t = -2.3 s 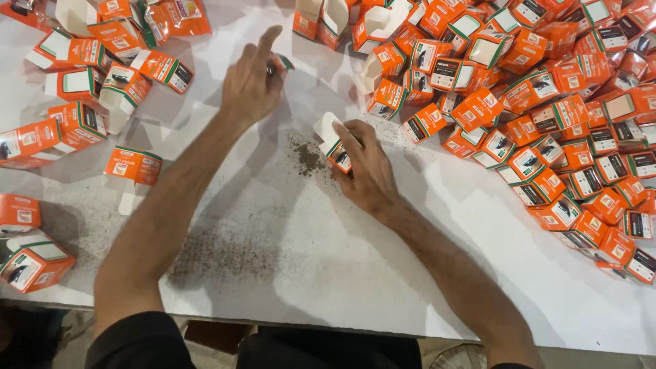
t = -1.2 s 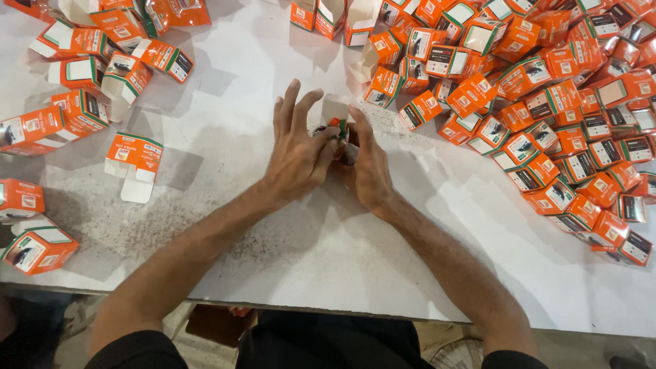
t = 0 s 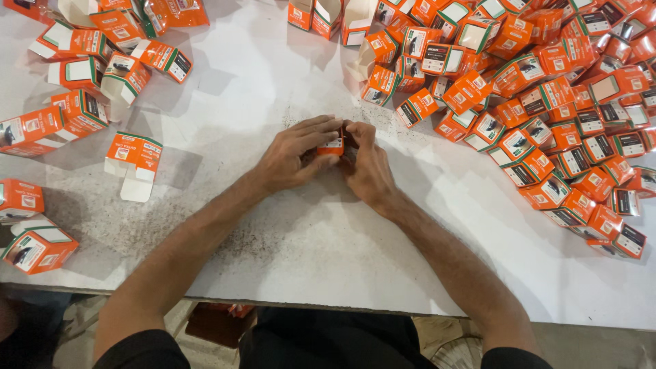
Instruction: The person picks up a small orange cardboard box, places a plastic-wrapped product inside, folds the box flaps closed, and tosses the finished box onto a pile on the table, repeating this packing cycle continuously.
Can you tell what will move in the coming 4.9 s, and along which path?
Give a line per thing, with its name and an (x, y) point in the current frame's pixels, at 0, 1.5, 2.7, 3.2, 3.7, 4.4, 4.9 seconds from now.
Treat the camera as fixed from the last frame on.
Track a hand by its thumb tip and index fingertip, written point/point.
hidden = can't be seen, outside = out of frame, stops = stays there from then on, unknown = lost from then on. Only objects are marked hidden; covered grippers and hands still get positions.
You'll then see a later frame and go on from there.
small orange cardboard box: (164, 58) (164, 58) (164, 58) (164, 58) (164, 58) (164, 58) (299, 160)
pile of closed orange boxes: (548, 118) (541, 125) (530, 75) stops
left hand: (336, 159)/(338, 137) (496, 71)/outside outside outside unknown
right hand: (336, 157)/(353, 128) (511, 150)/(567, 125) (457, 162)/(503, 124) (355, 144)/(356, 108) (357, 173)/(355, 142) (288, 188)/(300, 127) (271, 164)/(283, 134)

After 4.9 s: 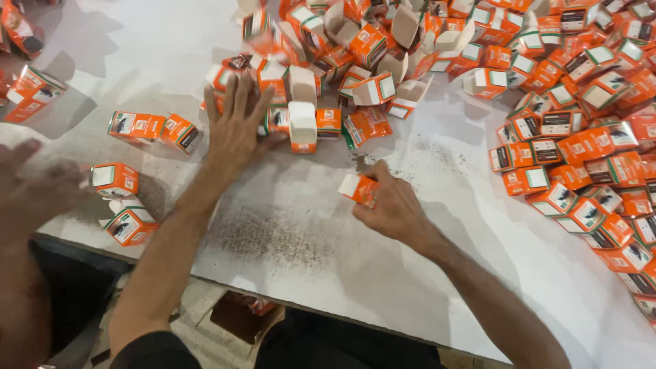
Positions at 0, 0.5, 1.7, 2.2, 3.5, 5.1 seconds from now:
small orange cardboard box: (361, 190) (409, 185) (375, 202) (375, 191) (384, 204) hidden
plastic-wrapped product: (367, 125) (381, 123) (389, 195) (387, 196) hidden hidden
bunch of open orange boxes: (333, 56) (341, 126) stops
left hand: (283, 136)/(264, 89) (361, 141)/(377, 113) (385, 202)/(391, 194) (383, 186)/(380, 183) (393, 220)/(394, 214) outside
right hand: (356, 203)/(369, 176) (402, 198)/(440, 165) (385, 225)/(398, 197) (392, 218)/(403, 191) (400, 226)/(401, 210) (368, 219)/(379, 184)

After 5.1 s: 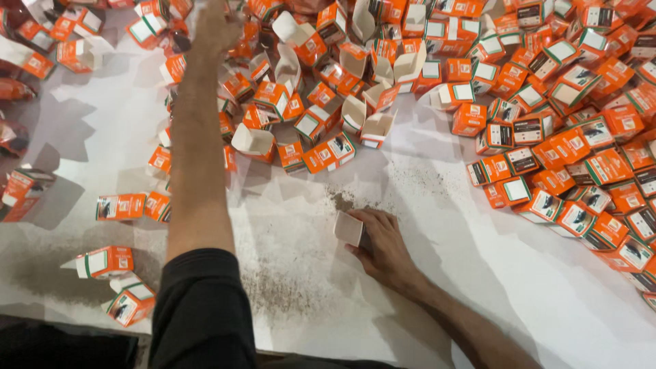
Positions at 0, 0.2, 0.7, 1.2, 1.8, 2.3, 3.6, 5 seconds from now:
small orange cardboard box: (351, 230) (350, 231) (395, 210) (371, 217) (362, 226) (366, 243) (365, 233) hidden
plastic-wrapped product: hidden hidden hidden hidden (333, 101) (360, 242) hidden hidden
small orange cardboard box: hidden hidden (407, 179) (407, 179) (407, 179) (407, 179) (407, 179) (395, 222)
bunch of open orange boxes: (302, 92) (308, 88) (340, 134) (315, 97) hidden hidden hidden hidden
left hand: (255, 11)/outside (296, 45)/(278, 2) (355, 206)/(367, 169) (271, 128)/(276, 111) (344, 104)/(339, 81) (366, 258)/(361, 236) (357, 235)/(368, 221) (343, 104)/(346, 90)
right hand: (348, 248)/(352, 214) (348, 249)/(351, 214) (379, 226)/(398, 199) (361, 234)/(373, 203) (359, 248)/(371, 218) (367, 256)/(370, 222) (372, 250)/(377, 243) (380, 234)/(398, 202)

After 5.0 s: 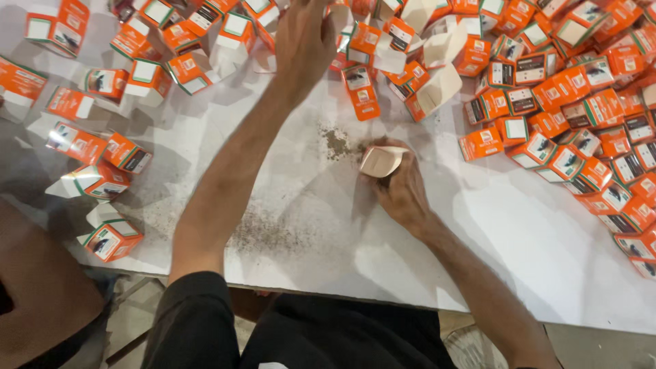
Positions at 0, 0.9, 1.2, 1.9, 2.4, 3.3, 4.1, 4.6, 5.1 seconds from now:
small orange cardboard box: (381, 164) (366, 171) (362, 167) (356, 165) (364, 169) (474, 109) stops
plastic-wrapped product: (338, 36) (362, 169) (359, 166) hidden hidden hidden hidden hidden hidden
small orange cardboard box: hidden hidden hidden (356, 95) (356, 95) (349, 125) (368, 153) (374, 162) (363, 152)
left hand: (335, 19)/outside (351, 180)/(360, 158) (347, 160)/(342, 147) (349, 162)/(347, 156) (354, 180)/(357, 171) (338, 132)/(351, 119) unknown
right hand: (366, 175)/(385, 142) (362, 186)/(367, 155) (357, 188)/(367, 152) (356, 186)/(359, 168) (362, 189)/(373, 166) (380, 163)/(414, 124) (364, 172)/(378, 140) (371, 179)/(376, 145) (365, 174)/(380, 143)

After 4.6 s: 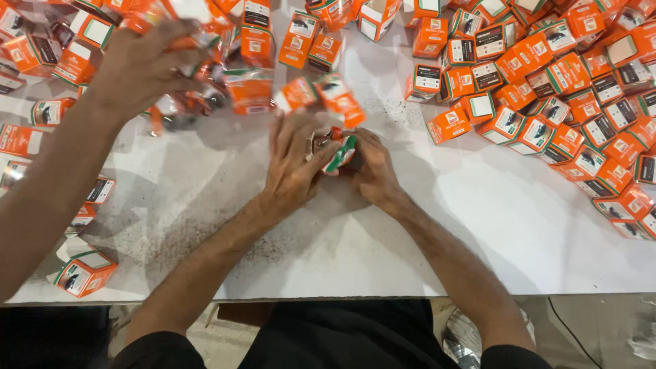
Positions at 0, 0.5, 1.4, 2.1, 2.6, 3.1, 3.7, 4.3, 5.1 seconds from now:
small orange cardboard box: (343, 154) (331, 144) (335, 152) (333, 154) (395, 64) hidden hidden hidden hidden
small orange cardboard box: hidden hidden hidden hidden hidden (434, 132) (354, 158) (350, 167) (337, 162)
plastic-wrapped product: hidden (331, 105) (331, 105) (331, 105) (358, 110) (381, 113) (285, 122) (340, 165) hidden
pile of closed orange boxes: (554, 92) (554, 92) (554, 92) (554, 92) (564, 102) (544, 109) stops
left hand: (327, 158)/(331, 138) (321, 135)/(321, 132) (324, 151)/(335, 135) (328, 179)/(326, 170) (413, 98)/(405, 57) (387, 118)/(387, 92) (290, 135)/(280, 108) (342, 172)/(338, 157) (335, 158)/(334, 148)
right hand: (341, 172)/(340, 136) (333, 168)/(343, 134) (333, 170)/(344, 140) (342, 174)/(334, 159) (426, 129)/(458, 102) (408, 149)/(441, 120) (352, 178)/(359, 146) (349, 188)/(349, 154) (347, 186)/(345, 163)

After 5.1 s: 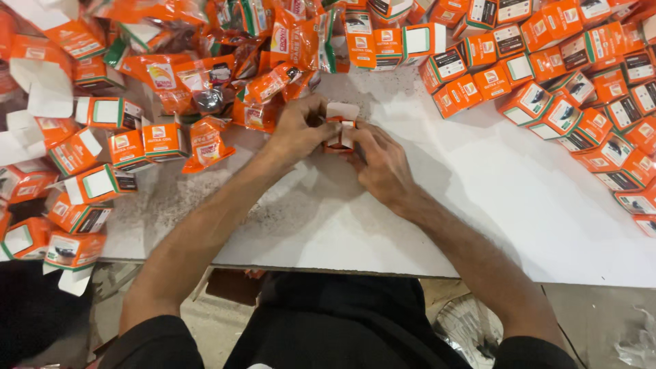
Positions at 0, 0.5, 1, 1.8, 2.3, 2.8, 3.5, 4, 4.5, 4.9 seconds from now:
small orange cardboard box: (339, 131) (342, 135) (377, 109) hidden hidden hidden hidden hidden hidden hidden
left hand: (338, 127)/(337, 116) (334, 151)/(340, 137) (306, 175)/(313, 155) (37, 95)/(11, 90) unknown
right hand: (347, 158)/(348, 131) (348, 156)/(356, 129) (379, 129)/(374, 121) (192, 197)/(168, 188) unknown

